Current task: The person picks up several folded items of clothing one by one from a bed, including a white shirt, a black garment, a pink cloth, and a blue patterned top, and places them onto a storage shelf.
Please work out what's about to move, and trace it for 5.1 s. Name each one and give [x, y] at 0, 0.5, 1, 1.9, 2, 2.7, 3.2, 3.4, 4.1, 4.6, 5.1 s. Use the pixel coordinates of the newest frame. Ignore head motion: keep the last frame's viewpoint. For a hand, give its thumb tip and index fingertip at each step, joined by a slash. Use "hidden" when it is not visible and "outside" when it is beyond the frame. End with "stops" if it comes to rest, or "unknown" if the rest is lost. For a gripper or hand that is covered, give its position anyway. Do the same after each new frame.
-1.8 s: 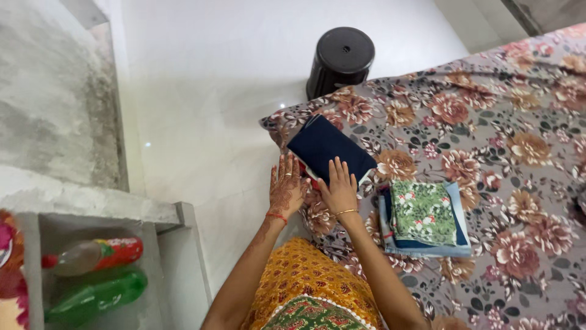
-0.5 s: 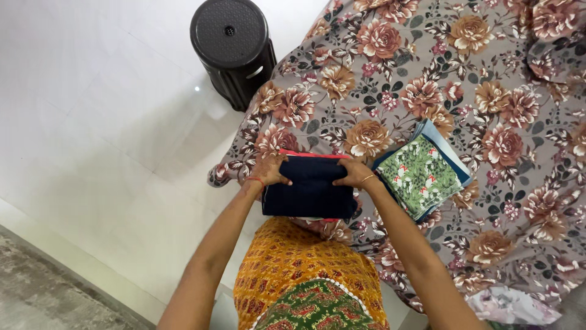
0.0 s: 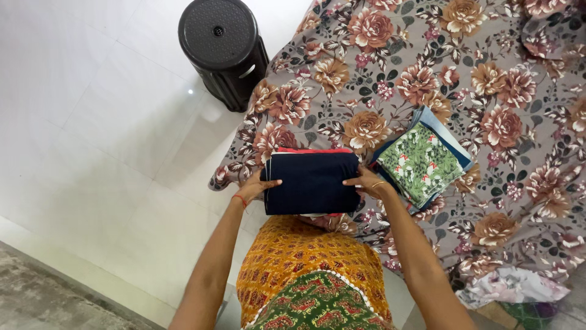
folded dark navy garment with white piping: [311, 183] [312, 183] [312, 184] [428, 257] [462, 300] outside outside outside outside outside outside
left hand: [281, 184]/[275, 169] [282, 187]/[273, 176] [281, 182]/[271, 172] [399, 213]/[381, 193] [441, 252]/[429, 233] outside outside outside outside outside outside
right hand: [344, 183]/[357, 167] [344, 190]/[354, 172] [345, 187]/[355, 175] [473, 291]/[475, 277] outside/[507, 327] outside outside outside outside outside outside

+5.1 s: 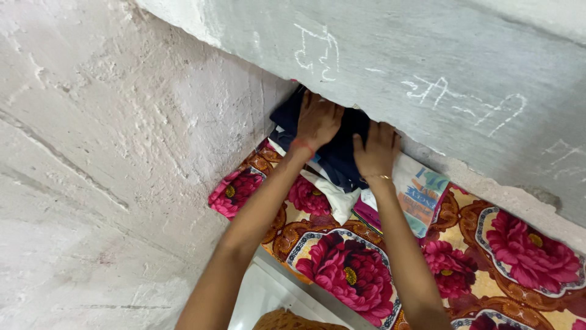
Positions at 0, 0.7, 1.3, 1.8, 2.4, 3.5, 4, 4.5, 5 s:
left hand: [341, 106]/[335, 88] [334, 112]/[324, 97] [312, 133]/[303, 111] [254, 216]/[235, 188] outside unknown
right hand: [356, 137]/[376, 119] [336, 135]/[358, 119] [336, 144]/[359, 128] [274, 216]/[293, 186] outside unknown

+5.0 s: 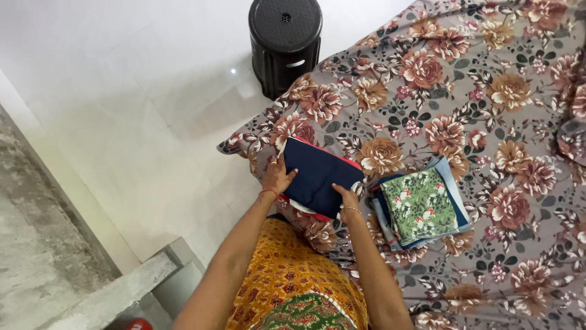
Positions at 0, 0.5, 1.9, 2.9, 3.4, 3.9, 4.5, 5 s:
folded plain navy garment: [320, 178] [317, 175] [331, 192] outside outside outside outside outside
left hand: [295, 171]/[280, 153] [292, 162]/[284, 159] [300, 170]/[304, 171] outside outside outside outside outside
right hand: [334, 185]/[343, 188] [341, 183]/[336, 184] [362, 214]/[362, 204] outside outside outside outside outside

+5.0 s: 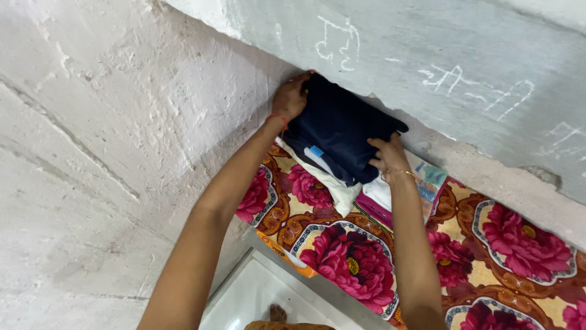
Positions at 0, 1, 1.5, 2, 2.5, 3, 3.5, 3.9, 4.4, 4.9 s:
folded plain navy garment: [346, 125] [334, 119] [334, 119] hidden hidden hidden hidden hidden hidden hidden
left hand: [305, 89]/[309, 76] [325, 130]/[321, 105] [179, 282]/[148, 263] outside outside outside outside outside outside outside
right hand: [370, 141]/[384, 126] [330, 140]/[350, 121] [183, 273]/[186, 235] outside outside outside outside outside outside outside

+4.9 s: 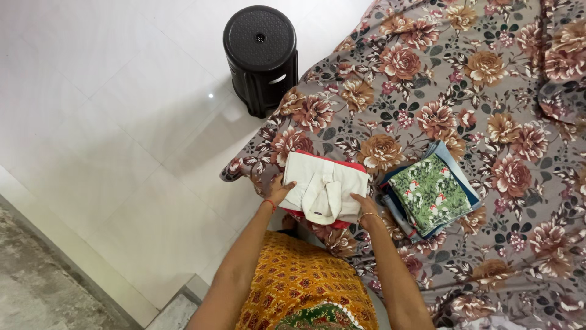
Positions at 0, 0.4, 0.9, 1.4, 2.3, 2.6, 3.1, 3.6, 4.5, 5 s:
folded white collared shirt: [324, 187] [323, 187] [323, 186] [324, 184] [356, 191] [378, 205] [447, 285] outside outside outside
left hand: [298, 182]/[287, 173] [295, 178]/[287, 170] [293, 175]/[286, 162] [296, 171]/[288, 159] [325, 172]/[322, 156] [356, 185]/[357, 167] [452, 269]/[450, 243] outside outside outside
right hand: [352, 193]/[354, 194] [353, 195]/[349, 196] [357, 197]/[358, 187] [363, 192]/[363, 185] [409, 216]/[412, 200] [437, 243]/[439, 228] outside outside outside outside

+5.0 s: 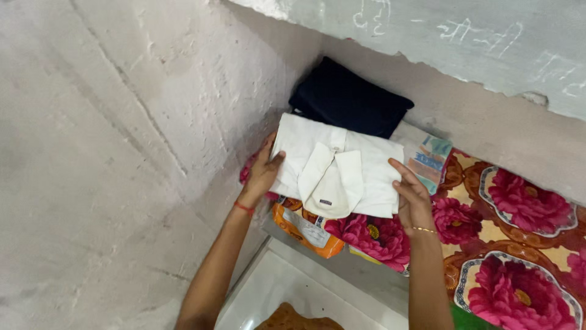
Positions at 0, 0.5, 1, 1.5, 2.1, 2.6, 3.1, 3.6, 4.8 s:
folded white collared shirt: [337, 168] [365, 102] [366, 100] [354, 100] [353, 101] [353, 101] [353, 101] [353, 101] hidden
left hand: [284, 152]/[281, 129] [320, 66]/[332, 55] [321, 65]/[326, 58] [356, 74]/[355, 59] [355, 86]/[354, 69] [351, 102]/[348, 81] [426, 235]/[428, 202] outside outside
right hand: [393, 184]/[391, 162] [404, 124]/[409, 104] [397, 123]/[406, 100] [378, 99]/[393, 80] [358, 101]/[373, 87] [369, 128]/[385, 112] [429, 245]/[459, 231] outside outside

